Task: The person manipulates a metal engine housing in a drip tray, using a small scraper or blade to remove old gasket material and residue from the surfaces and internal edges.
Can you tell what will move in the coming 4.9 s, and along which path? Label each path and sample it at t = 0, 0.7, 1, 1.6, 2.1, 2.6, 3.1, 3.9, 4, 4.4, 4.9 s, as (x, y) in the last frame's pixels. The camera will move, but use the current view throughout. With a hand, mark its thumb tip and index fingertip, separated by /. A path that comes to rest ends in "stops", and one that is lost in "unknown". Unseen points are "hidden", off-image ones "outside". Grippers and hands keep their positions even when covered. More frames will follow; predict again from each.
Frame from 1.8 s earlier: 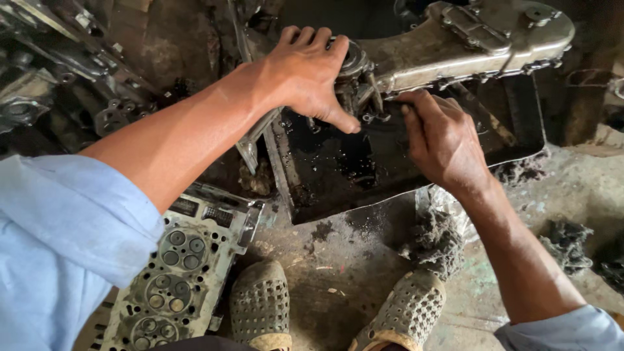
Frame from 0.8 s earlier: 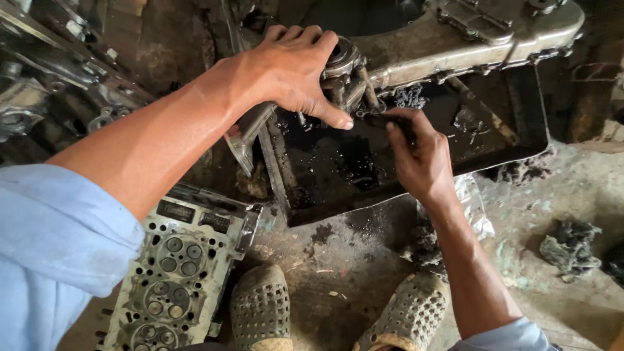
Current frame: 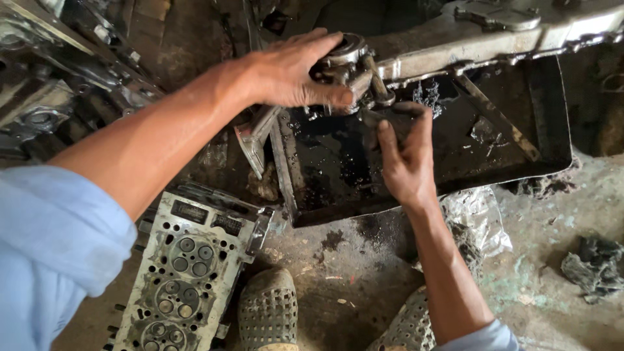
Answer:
metal engine timing cover housing: (429, 51) (399, 32) (419, 28) (423, 24) (436, 31) (434, 51) (436, 48) (439, 51) (441, 47) (439, 50) (445, 42)
small flat metal scraper blade: (388, 116) (441, 108) (451, 62) (401, 56) (410, 68) (418, 106) (414, 115) (414, 109) (410, 111) (411, 109) (415, 100)
left hand: (343, 112)/(328, 33) (333, 73)/(305, 70) (358, 102)/(347, 85) (352, 145)/(346, 68) (364, 150)/(369, 76) (363, 154)/(386, 73) (362, 155)/(383, 74) (359, 157)/(380, 79) (361, 156)/(384, 78) (357, 161)/(383, 83) (365, 161)/(381, 81)
right hand: (383, 123)/(391, 116) (440, 109)/(436, 106) (446, 68)/(442, 66) (387, 66)/(390, 64) (404, 83)/(408, 81) (396, 118)/(406, 105) (408, 120)/(415, 118) (399, 116)/(403, 113) (399, 111)/(403, 109) (401, 106)/(402, 108) (402, 106)/(400, 106)

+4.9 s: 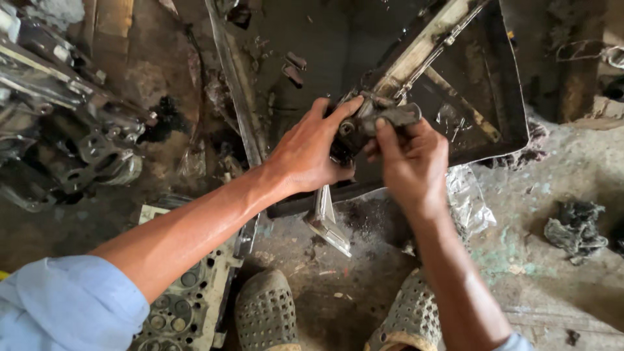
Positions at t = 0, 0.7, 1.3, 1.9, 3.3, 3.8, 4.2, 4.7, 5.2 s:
metal engine timing cover housing: (414, 59) (409, 63) (405, 63) (407, 63) (409, 66) (403, 73) (406, 74) stops
small flat metal scraper blade: (392, 117) (387, 112) (376, 141) (387, 136) (388, 151) (382, 183) (380, 182) (377, 180) (400, 175)
left hand: (350, 179)/(356, 99) (349, 178)/(356, 100) (349, 182)/(357, 100) (349, 176)/(355, 97) (349, 180)/(357, 102) (357, 191)/(359, 106) (346, 174)/(368, 106) (340, 173)/(367, 107) (352, 181)/(360, 105)
right hand: (379, 124)/(377, 123) (378, 120)/(376, 115) (372, 134)/(372, 130) (385, 139)/(387, 138) (382, 159)/(377, 157) (376, 183)/(378, 177) (375, 179)/(373, 177) (371, 176)/(371, 173) (393, 175)/(388, 176)

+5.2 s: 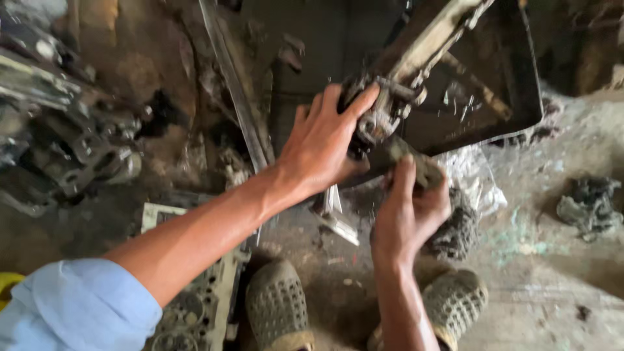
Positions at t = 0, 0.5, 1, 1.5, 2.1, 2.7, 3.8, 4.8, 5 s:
metal engine timing cover housing: (419, 51) (425, 51) (417, 49) (411, 52) (417, 45) (410, 53) (418, 45) (426, 35) (414, 40)
small flat metal scraper blade: (411, 162) (407, 156) (408, 137) (394, 118) (455, 155) (418, 163) (388, 115) (395, 100) (455, 90)
right hand: (404, 162)/(400, 163) (403, 148)/(401, 150) (400, 136)/(400, 133) (397, 131)/(399, 121) (449, 155)/(439, 136) (417, 160)/(416, 142) (396, 132)/(398, 121) (409, 103)/(408, 84) (457, 102)/(459, 87)

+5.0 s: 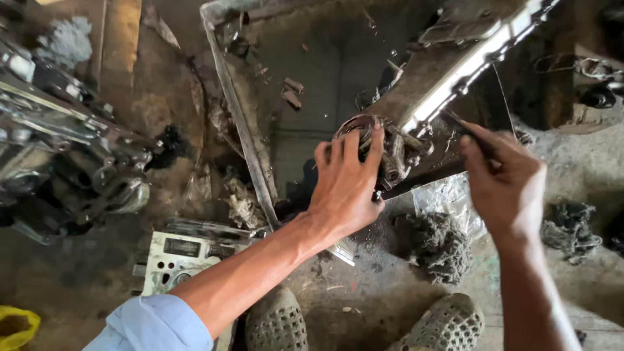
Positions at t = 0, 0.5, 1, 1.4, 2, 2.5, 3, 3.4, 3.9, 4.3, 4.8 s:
metal engine timing cover housing: (429, 86) (403, 71) (411, 65) (414, 67) (418, 64) (414, 63) (409, 69) stops
small flat metal scraper blade: (468, 132) (426, 113) (381, 111) (372, 112) (392, 105) (392, 101) (371, 115) (381, 125) (380, 110) (392, 103) (375, 113)
left hand: (379, 199)/(375, 125) (328, 184)/(341, 100) (323, 177)/(332, 97) (330, 177)/(333, 97) (335, 181)/(334, 97) (336, 177)/(336, 99) (332, 177)/(336, 99) (336, 178)/(338, 98) (342, 178)/(341, 95) (343, 184)/(334, 88) (344, 191)/(340, 90)
right hand: (471, 142)/(472, 128) (430, 119)/(435, 105) (374, 107)/(375, 94) (370, 114)/(373, 100) (383, 109)/(384, 100) (384, 105)/(385, 93) (372, 118)/(376, 106) (379, 121)/(383, 108) (377, 108)/(379, 96) (389, 109)/(388, 103) (376, 111)/(375, 102)

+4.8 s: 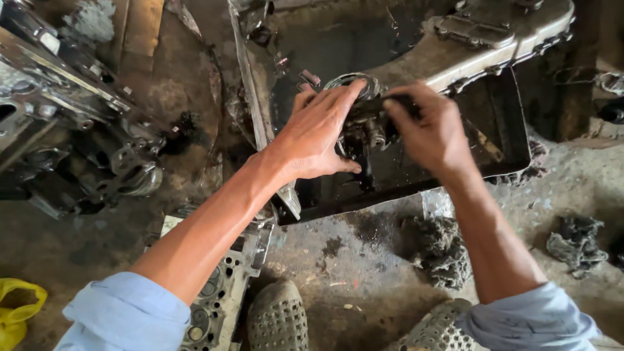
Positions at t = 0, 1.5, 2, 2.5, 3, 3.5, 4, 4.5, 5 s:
metal engine timing cover housing: (431, 63) (432, 65) (426, 61) (423, 62) (419, 59) (417, 56) (426, 63) (423, 69) (429, 71)
small flat metal scraper blade: (390, 105) (390, 99) (397, 105) (402, 95) (399, 104) (396, 107) (408, 104) (412, 122) (388, 143)
left hand: (355, 179)/(358, 81) (356, 162)/(353, 82) (360, 176)/(348, 88) (367, 167)/(351, 90) (367, 162)/(351, 87) (367, 166)/(349, 88) (362, 165)/(350, 92) stops
right hand: (392, 103)/(391, 95) (390, 106)/(388, 94) (395, 106)/(395, 96) (408, 95)/(411, 100) (397, 96)/(401, 91) (388, 106)/(389, 92) (399, 116)/(400, 100) (412, 136)/(407, 125) (385, 154)/(387, 147)

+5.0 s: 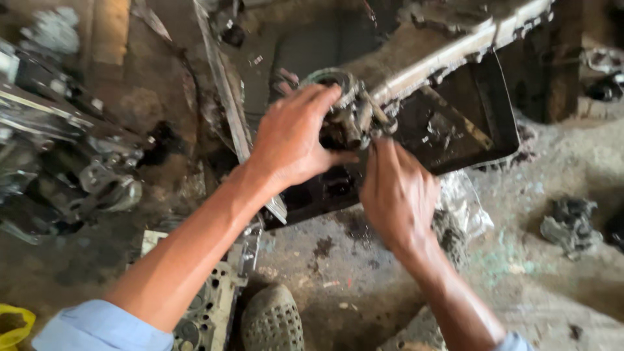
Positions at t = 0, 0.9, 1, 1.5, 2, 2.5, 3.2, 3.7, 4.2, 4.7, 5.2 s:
metal engine timing cover housing: (414, 59) (410, 58) (400, 57) (406, 47) (408, 48) (411, 50) (407, 47) (410, 43) (405, 44) stops
small flat metal scraper blade: (375, 138) (384, 107) (388, 112) (370, 89) (373, 76) (368, 89) (386, 86) (387, 90) (390, 84) (387, 88) (380, 88)
right hand: (374, 151)/(375, 143) (392, 117)/(390, 103) (389, 122)/(386, 99) (377, 100)/(376, 74) (388, 82)/(377, 70) (377, 88)/(373, 76) (382, 98)/(372, 78) (382, 98)/(372, 78) (382, 91)/(374, 73) (379, 95)/(375, 74) (372, 95)/(370, 73)

